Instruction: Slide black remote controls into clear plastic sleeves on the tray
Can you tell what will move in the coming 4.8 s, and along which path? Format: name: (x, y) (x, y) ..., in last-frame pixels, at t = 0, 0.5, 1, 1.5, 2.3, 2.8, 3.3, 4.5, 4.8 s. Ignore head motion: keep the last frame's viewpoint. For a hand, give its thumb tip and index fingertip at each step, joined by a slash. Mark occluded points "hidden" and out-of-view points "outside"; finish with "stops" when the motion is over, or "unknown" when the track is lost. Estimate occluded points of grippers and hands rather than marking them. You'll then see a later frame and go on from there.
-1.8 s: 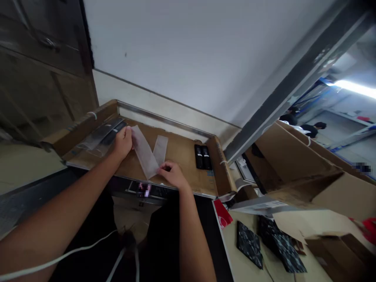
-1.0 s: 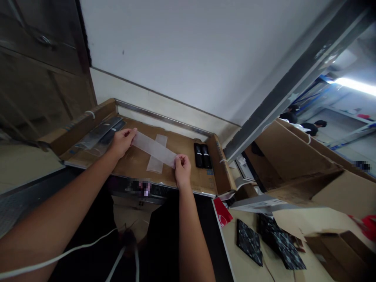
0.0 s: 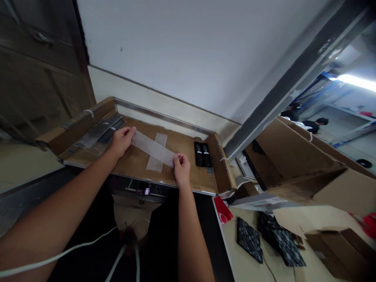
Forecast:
clear plastic sleeve: (153, 148) (155, 147) (156, 149) (156, 148) (155, 149) (156, 149) (163, 146) (157, 143) (157, 144)

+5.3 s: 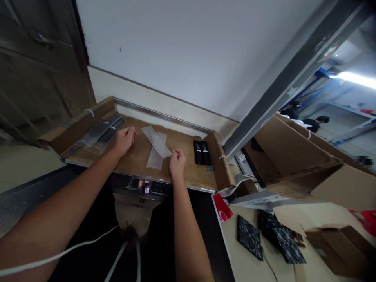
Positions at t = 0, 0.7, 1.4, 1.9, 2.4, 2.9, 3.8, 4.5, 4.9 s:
clear plastic sleeve: (97, 132) (97, 132) (97, 132) (105, 127) (106, 126) (105, 195) (124, 217) (117, 216) (116, 214)
black remote control: (102, 128) (102, 128) hidden hidden (107, 122) (110, 202) (122, 214) (119, 217) (119, 216)
left hand: (134, 128)/(136, 135) (138, 131)/(139, 136) (125, 133)/(120, 125) (119, 133)/(110, 123) (113, 127)/(107, 122) (116, 191)/(106, 179) unknown
right hand: (175, 151)/(172, 151) (174, 151)/(172, 151) (175, 151)/(173, 151) (175, 151)/(173, 151) (176, 151)/(173, 150) (103, 234)/(115, 198) (121, 227)/(115, 226) (117, 240)/(116, 229) (118, 239)/(115, 228)

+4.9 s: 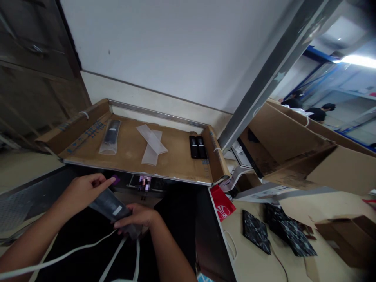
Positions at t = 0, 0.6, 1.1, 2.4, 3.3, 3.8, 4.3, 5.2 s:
clear plastic sleeve: (112, 207) (111, 206) (106, 205) (100, 206) (117, 159) (124, 140) (129, 143) (128, 143)
black remote control: (116, 209) (118, 211) (117, 213) (118, 216) (122, 219) (184, 178) (180, 144) (177, 143)
left hand: (115, 180)/(103, 190) (114, 179)/(97, 193) (108, 176)/(88, 190) (100, 175)/(80, 192) unknown
right hand: (116, 231)/(114, 222) (116, 231)/(115, 225) (116, 233)/(113, 227) (115, 234)/(112, 228) (120, 236)/(116, 231) (174, 185)/(177, 186) (174, 148)/(178, 149) (173, 148)/(179, 147)

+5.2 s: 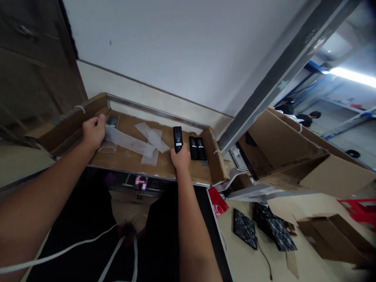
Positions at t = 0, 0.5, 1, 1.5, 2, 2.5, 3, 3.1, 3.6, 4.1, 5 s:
black remote control: (178, 143) (178, 143) (178, 143) (178, 143) (178, 143) (178, 143) (178, 143) (178, 143) (178, 143) (181, 143) (187, 145)
right hand: (174, 148)/(179, 147) (174, 148)/(179, 147) (174, 148)/(179, 147) (174, 148)/(179, 147) (174, 148)/(179, 147) (174, 148)/(179, 147) (174, 148)/(179, 147) (174, 148)/(179, 147) (174, 148)/(179, 145) (178, 146)/(185, 139) (186, 147)/(187, 145)

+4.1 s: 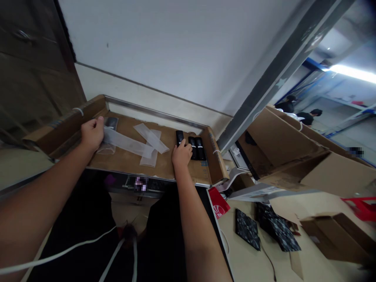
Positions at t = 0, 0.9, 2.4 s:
right hand: (178, 146)/(185, 140) (185, 148)/(186, 145) (161, 152)/(163, 152)

